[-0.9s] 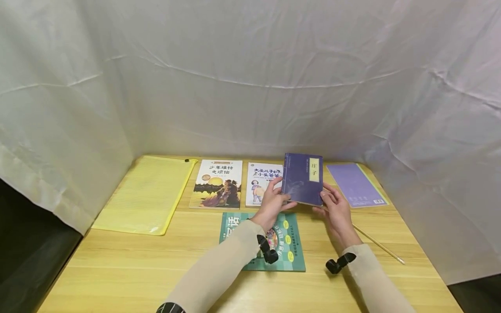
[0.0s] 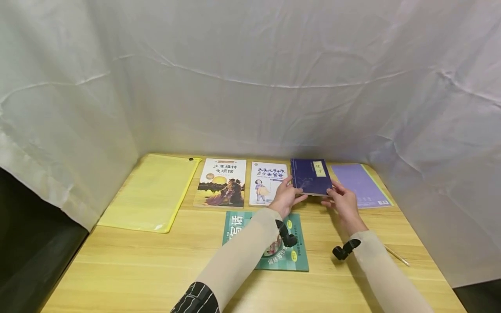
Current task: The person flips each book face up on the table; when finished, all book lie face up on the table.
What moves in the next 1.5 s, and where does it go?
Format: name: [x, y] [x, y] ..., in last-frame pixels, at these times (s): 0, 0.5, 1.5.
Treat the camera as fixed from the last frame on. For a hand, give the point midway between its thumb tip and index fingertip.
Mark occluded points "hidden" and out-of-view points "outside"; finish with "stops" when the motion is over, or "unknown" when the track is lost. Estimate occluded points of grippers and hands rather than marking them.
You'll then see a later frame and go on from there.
dark blue book with yellow title label: [311, 177] [314, 183] [318, 188]
right hand: [331, 184] [334, 189] [340, 193]

